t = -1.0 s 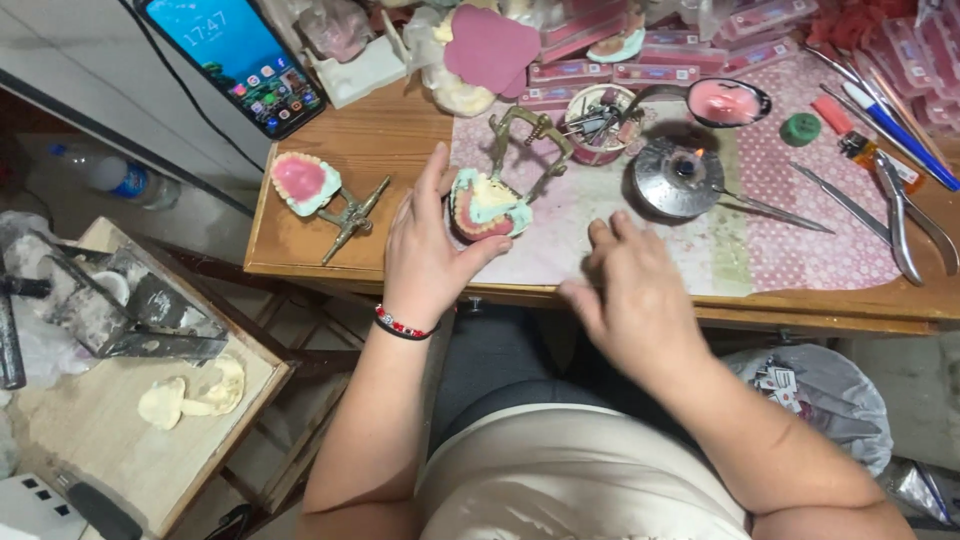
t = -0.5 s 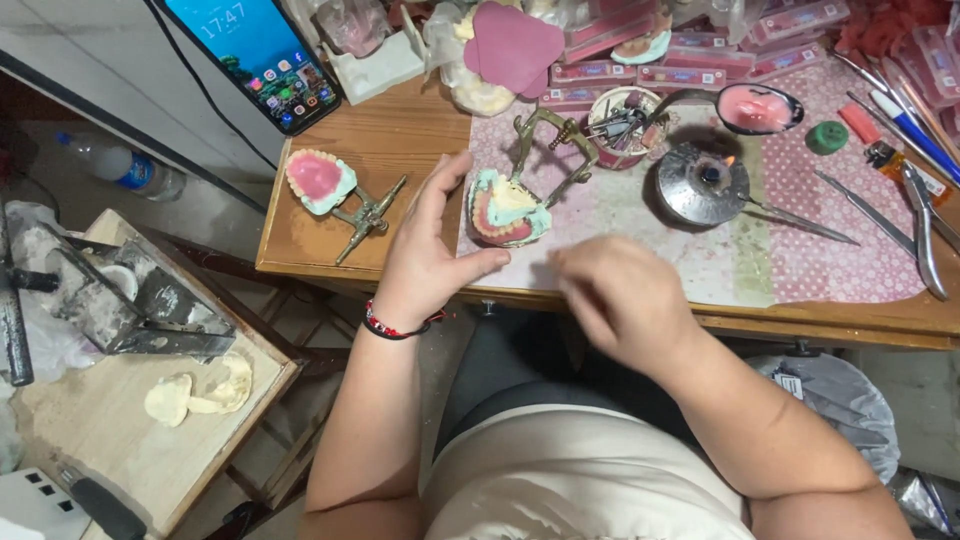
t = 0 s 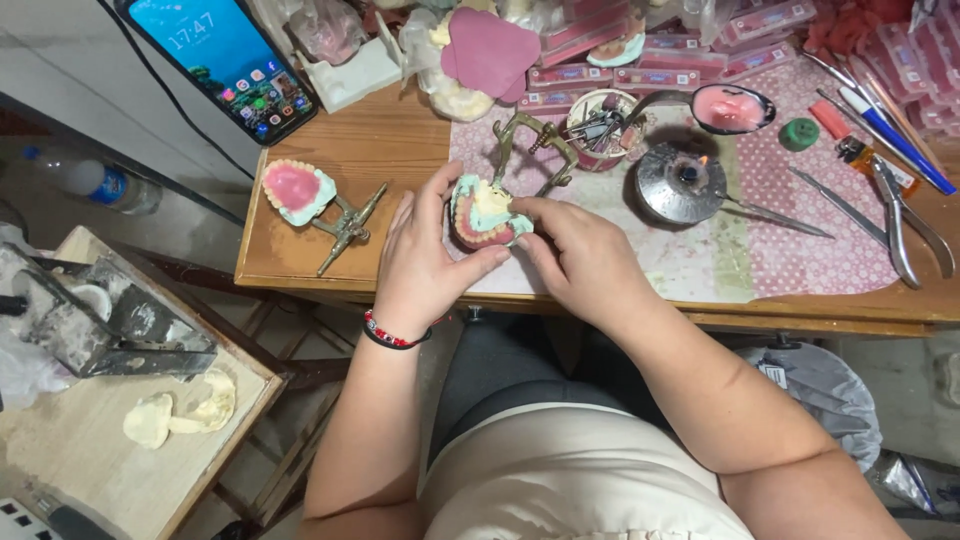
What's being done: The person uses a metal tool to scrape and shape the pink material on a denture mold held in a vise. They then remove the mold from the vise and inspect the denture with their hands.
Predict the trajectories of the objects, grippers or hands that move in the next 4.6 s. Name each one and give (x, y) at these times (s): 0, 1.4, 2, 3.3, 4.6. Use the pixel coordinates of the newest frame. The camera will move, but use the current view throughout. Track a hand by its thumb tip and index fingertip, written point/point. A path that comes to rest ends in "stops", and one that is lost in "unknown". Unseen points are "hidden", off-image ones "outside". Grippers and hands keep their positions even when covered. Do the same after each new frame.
metal articulator with lower denture mold: (504, 186) (498, 204) stops
left hand: (509, 258)/(456, 166) (524, 278)/(455, 173) stops
right hand: (521, 231)/(513, 202) (550, 219)/(534, 190) stops

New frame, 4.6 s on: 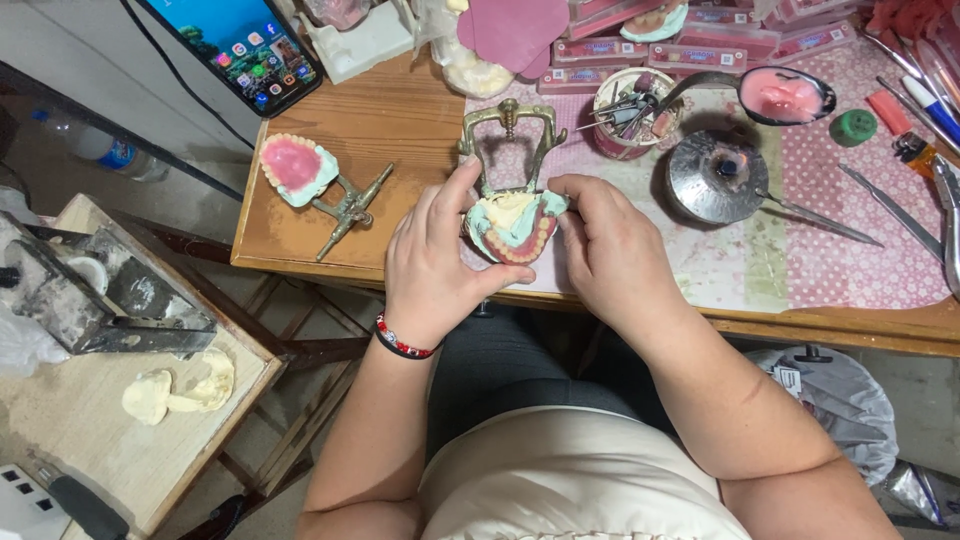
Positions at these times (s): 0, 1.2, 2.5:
left hand: (533, 277)/(472, 162) (520, 266)/(479, 167) (520, 254)/(472, 166)

